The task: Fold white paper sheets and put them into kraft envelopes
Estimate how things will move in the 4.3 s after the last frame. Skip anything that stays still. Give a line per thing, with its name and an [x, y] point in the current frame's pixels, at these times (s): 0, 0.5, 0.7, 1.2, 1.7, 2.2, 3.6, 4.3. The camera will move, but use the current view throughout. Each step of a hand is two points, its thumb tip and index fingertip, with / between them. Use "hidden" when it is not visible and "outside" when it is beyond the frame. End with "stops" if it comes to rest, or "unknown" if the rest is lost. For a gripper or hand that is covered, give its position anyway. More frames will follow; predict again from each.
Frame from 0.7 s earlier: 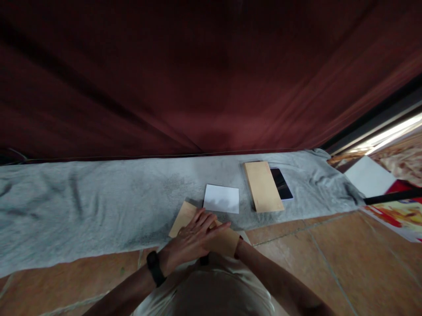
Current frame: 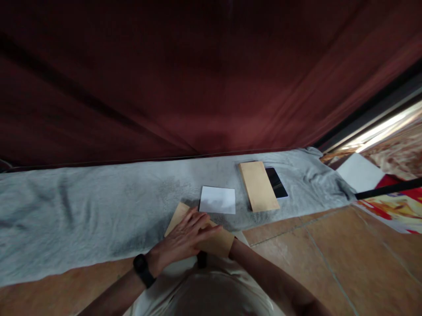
kraft envelope: [199, 230] [181, 215] [172, 212] [165, 210] [166, 210] [174, 208] [196, 209] [205, 200]
folded white paper: [218, 200] [218, 200] [218, 200] [217, 199] [220, 201] [223, 202] [229, 206] hidden
left hand: [198, 244]/[219, 229] [183, 227]/[194, 204] [174, 223]/[178, 196] [169, 220]/[175, 195] [169, 221]/[176, 195] [177, 219]/[183, 193] [197, 223]/[206, 197] [197, 219]/[190, 198]
right hand: [198, 240]/[190, 227] [220, 214]/[217, 212] [233, 202]/[238, 199] [228, 203]/[235, 200] [232, 204]/[232, 203] [240, 207]/[236, 203] [226, 209]/[221, 220] [226, 205]/[224, 216]

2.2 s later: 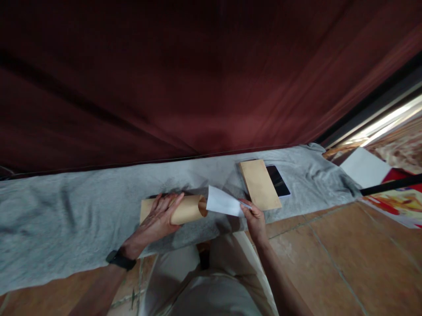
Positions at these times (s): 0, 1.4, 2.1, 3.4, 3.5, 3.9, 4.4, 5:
kraft envelope: [174, 210] [196, 211] [205, 201] [204, 198] [204, 198] [208, 195] [207, 192] [204, 192]
left hand: [178, 221]/[182, 195] [198, 224]/[207, 198] [198, 220]/[190, 199] [214, 222]/[210, 217] [215, 221]/[211, 217] [210, 216]/[206, 215] [209, 212]/[205, 211] [197, 213]/[194, 207]
right hand: [241, 207]/[237, 204] [227, 210]/[222, 221] [227, 205]/[225, 216] [220, 211]/[219, 217] [220, 212]/[219, 217] [221, 212]/[219, 217] [223, 212]/[221, 217] [221, 220]/[215, 214]

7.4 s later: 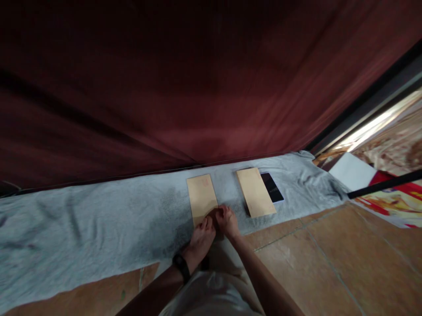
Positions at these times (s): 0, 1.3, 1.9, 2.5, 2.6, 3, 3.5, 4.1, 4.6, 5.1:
left hand: [207, 231]/[211, 226] [205, 225]/[204, 228] [202, 225]/[196, 224] [206, 240]/[208, 231] [208, 242]/[209, 228] [200, 239]/[209, 227] [205, 229]/[211, 217] [205, 217]/[202, 216] [201, 224]/[196, 223] [201, 225]/[196, 222]
right hand: [220, 213]/[217, 210] [216, 218]/[217, 218] [212, 237]/[206, 223] [211, 243]/[205, 228] [212, 243]/[207, 227] [226, 228]/[222, 216] [218, 219]/[220, 216] [215, 221]/[213, 218] [220, 219]/[219, 214] [209, 240]/[205, 226]

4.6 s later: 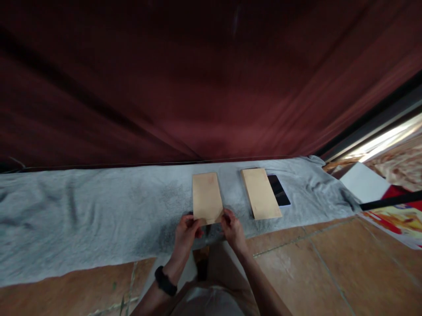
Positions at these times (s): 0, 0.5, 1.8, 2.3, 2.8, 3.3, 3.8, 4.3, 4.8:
kraft envelope: [207, 197] [208, 197] [208, 195] [208, 196] [207, 196] [214, 197] [214, 197] [213, 198] [240, 191]
left hand: [202, 219]/[196, 219] [202, 221]/[196, 218] [206, 238]/[209, 224] [203, 217]/[193, 203] [204, 217]/[197, 211] [213, 214]/[208, 210] [220, 223]/[217, 220] [212, 221]/[208, 219] [241, 215]/[237, 214]
right hand: [222, 217]/[221, 212] [208, 237]/[205, 222] [213, 237]/[210, 221] [210, 237]/[210, 220] [214, 233]/[215, 217] [217, 225]/[214, 208] [228, 221]/[219, 220] [233, 214]/[230, 220] [263, 210]/[256, 208]

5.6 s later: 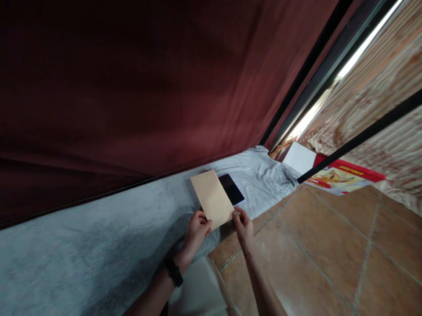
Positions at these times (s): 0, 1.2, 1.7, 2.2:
left hand: [214, 220]/[208, 219] [221, 200]/[219, 185] [221, 198]/[216, 183] [220, 198]/[216, 184]

